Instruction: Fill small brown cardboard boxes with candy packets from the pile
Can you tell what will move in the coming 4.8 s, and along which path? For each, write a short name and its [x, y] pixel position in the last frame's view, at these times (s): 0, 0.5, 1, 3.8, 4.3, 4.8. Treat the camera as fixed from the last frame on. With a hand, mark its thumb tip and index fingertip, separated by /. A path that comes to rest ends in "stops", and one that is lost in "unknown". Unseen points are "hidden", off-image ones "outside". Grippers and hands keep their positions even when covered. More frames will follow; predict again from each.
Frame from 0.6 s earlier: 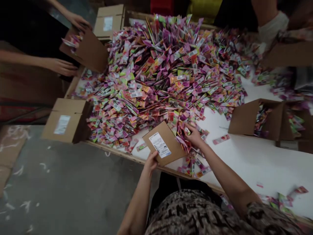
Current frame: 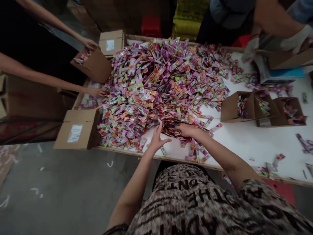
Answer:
small brown cardboard box with white label: [172, 131] [180, 129] [178, 129] hidden hidden hidden
small brown cardboard box with white label: [94, 65] [94, 65] [94, 65] [100, 121] [105, 119] [108, 126]
left hand: [171, 139]/[161, 121] [177, 132]/[179, 127] [177, 127]/[178, 125] [93, 128]/[90, 128] [91, 128]/[100, 128] [79, 126]/[95, 122]
right hand: [180, 132]/[173, 130] [189, 137]/[188, 128] [199, 131]/[200, 125] unknown

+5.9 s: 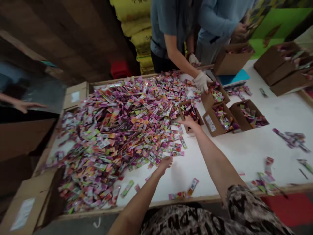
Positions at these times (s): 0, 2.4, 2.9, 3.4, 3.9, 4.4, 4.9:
small brown cardboard box with white label: hidden hidden [153, 196] [166, 185] [154, 188] [153, 195] [156, 195]
right hand: [181, 121]/[183, 118] [117, 186]/[125, 168] [176, 180]/[181, 175] [171, 181]/[175, 172] [163, 181]/[169, 176] [158, 205]/[157, 200] [162, 194]/[162, 191]

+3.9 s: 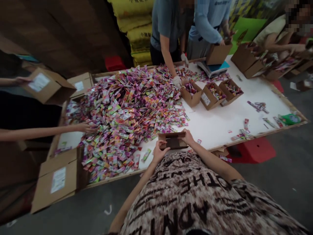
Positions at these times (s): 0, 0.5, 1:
left hand: [169, 147]/[164, 142] [169, 145]/[171, 143] [173, 153]/[178, 139]
right hand: [178, 137]/[181, 134] [178, 149]/[177, 148] [180, 143]/[178, 143]

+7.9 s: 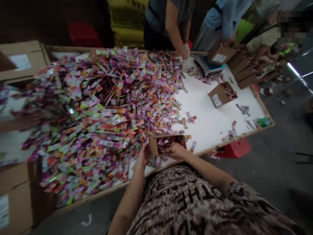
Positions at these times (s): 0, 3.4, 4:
small brown cardboard box with white label: [166, 146] [207, 87] [207, 87]
small brown cardboard box with white label: hidden [176, 137] [174, 144]
right hand: [167, 153]/[164, 150] [188, 133]/[186, 127] [181, 145]/[180, 140]

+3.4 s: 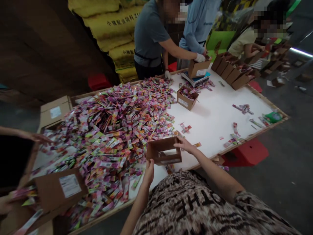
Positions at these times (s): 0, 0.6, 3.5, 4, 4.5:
small brown cardboard box with white label: [164, 151] [158, 164] [128, 152] [118, 151] [141, 144]
right hand: [174, 145]/[174, 139] [168, 158]/[167, 153] [151, 152]/[152, 150] [150, 152]/[139, 149] [169, 134]/[177, 128]

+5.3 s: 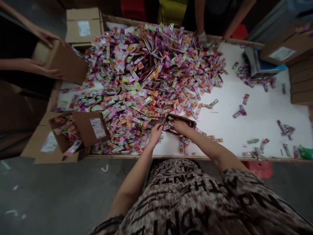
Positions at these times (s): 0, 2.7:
small brown cardboard box with white label: [179, 125] [226, 91]
small brown cardboard box with white label: [80, 133] [103, 133]
right hand: [171, 127]/[168, 123] [113, 149]/[117, 127]

